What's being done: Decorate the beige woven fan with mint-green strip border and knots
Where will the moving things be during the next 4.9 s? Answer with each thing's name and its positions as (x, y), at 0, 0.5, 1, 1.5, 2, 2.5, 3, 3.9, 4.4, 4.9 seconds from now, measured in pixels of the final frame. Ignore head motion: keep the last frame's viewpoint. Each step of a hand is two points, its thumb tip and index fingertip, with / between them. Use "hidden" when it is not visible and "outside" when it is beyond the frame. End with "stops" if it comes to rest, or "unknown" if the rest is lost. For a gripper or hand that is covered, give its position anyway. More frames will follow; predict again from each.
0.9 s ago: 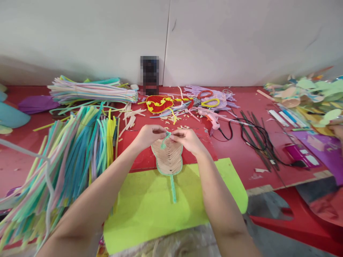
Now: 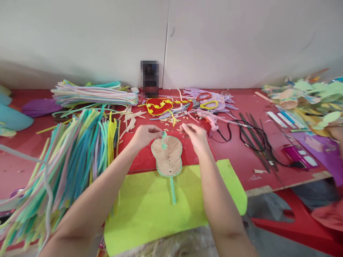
mint-green knotted strip: (164, 138) (164, 136) (164, 135) (166, 133) (165, 133) (164, 129) (163, 127) stops
pink hot glue gun: (210, 119) (212, 119) (212, 118) (220, 121) (234, 108) (196, 117) (192, 122) stops
left hand: (163, 133)/(162, 133) (163, 132)/(162, 133) (164, 131)/(162, 132) (165, 130)/(163, 130) (163, 129)/(161, 129) (160, 125)/(160, 126) (160, 124)/(158, 123) stops
right hand: (184, 124)/(180, 127) (219, 121)/(220, 123) (211, 123)/(216, 126) (220, 125)/(221, 130) (235, 114)/(232, 122) (188, 128)/(197, 126) (187, 133)/(195, 130) (186, 134)/(193, 131) stops

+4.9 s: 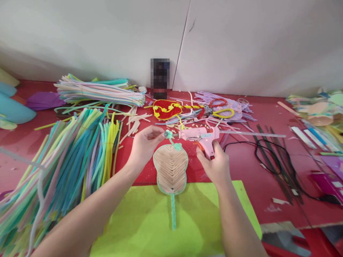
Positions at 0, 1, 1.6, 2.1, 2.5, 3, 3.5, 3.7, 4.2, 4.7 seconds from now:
mint-green knotted strip: (170, 138) (170, 138) (173, 140) (172, 141) (174, 143) (177, 145) stops
pink hot glue gun: (203, 136) (207, 136) (223, 133) (219, 140) stops
left hand: (167, 134)/(165, 133) (166, 134)/(165, 133) (169, 136)/(167, 135) (168, 137)/(167, 136) (170, 139)/(169, 138) (173, 142)/(172, 141) (173, 142)/(172, 141) (174, 142)/(172, 141) stops
right hand: (198, 150)/(204, 150) (198, 148)/(204, 146) (214, 138)/(224, 138) (193, 136)/(190, 133) (181, 143)/(180, 137) (180, 145)/(178, 140) stops

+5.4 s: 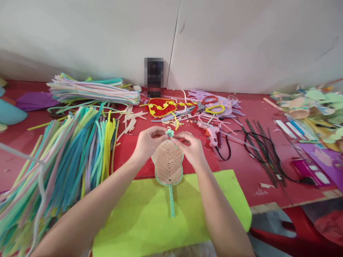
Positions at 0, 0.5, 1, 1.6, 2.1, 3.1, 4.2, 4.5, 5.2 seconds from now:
mint-green knotted strip: (170, 133) (171, 134) (170, 135) (173, 136) (174, 135) (173, 138) (182, 143) (183, 143) (176, 135)
left hand: (170, 135)/(167, 132) (170, 134)/(169, 134) (170, 135)/(168, 135) (170, 136)/(169, 134) (170, 133)/(170, 134) (169, 135)/(170, 136) (167, 148)/(175, 153) (168, 148)/(175, 154) (161, 140)/(170, 142)
right hand: (174, 139)/(174, 138) (173, 141)/(173, 140) (175, 140)/(173, 139) (176, 139)/(174, 138) (177, 137)/(175, 137) (176, 139)/(174, 138) (185, 146)/(190, 133) (222, 129)/(210, 132) (210, 136)/(209, 137)

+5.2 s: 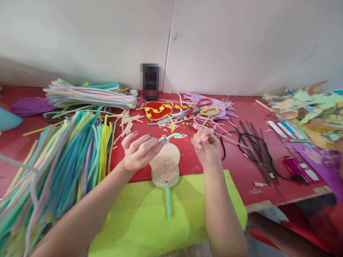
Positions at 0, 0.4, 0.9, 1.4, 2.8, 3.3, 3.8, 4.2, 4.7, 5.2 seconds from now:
left hand: (156, 143)/(164, 144) (156, 142)/(164, 143) (156, 143)/(164, 143) (159, 143)/(165, 143) (163, 136)/(161, 135) (165, 139)/(163, 137) (165, 139)/(164, 138) (164, 137)/(164, 137) (163, 136)/(163, 139) (163, 137)/(163, 140)
right hand: (201, 137)/(201, 138) (203, 179)/(182, 184) unknown

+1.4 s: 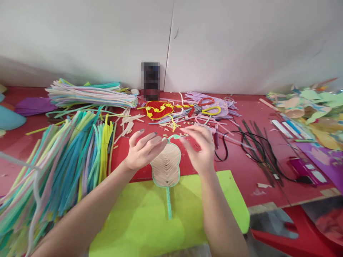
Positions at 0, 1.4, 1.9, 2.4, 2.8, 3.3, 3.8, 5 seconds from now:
left hand: (159, 143)/(166, 143) (163, 136)/(162, 134) (165, 138)/(164, 137) (165, 139)/(164, 137) (165, 136)/(165, 137) (163, 136)/(163, 139) (163, 137)/(163, 140) (163, 137)/(161, 143)
right hand: (185, 139)/(184, 130) (174, 139)/(174, 138) (173, 139)/(172, 138) (172, 139)/(172, 138) (172, 139)/(172, 138) (171, 140)/(171, 139) stops

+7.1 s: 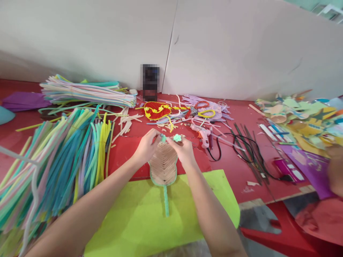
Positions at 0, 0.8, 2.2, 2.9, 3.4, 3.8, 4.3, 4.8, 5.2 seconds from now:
right hand: (168, 139)/(168, 139) (169, 139)/(169, 138) (175, 144)/(169, 139) (177, 139)/(173, 133) (169, 141)/(168, 143) (170, 140)/(168, 142) (170, 139)/(169, 140) (169, 140)/(167, 145) (168, 144)/(166, 145)

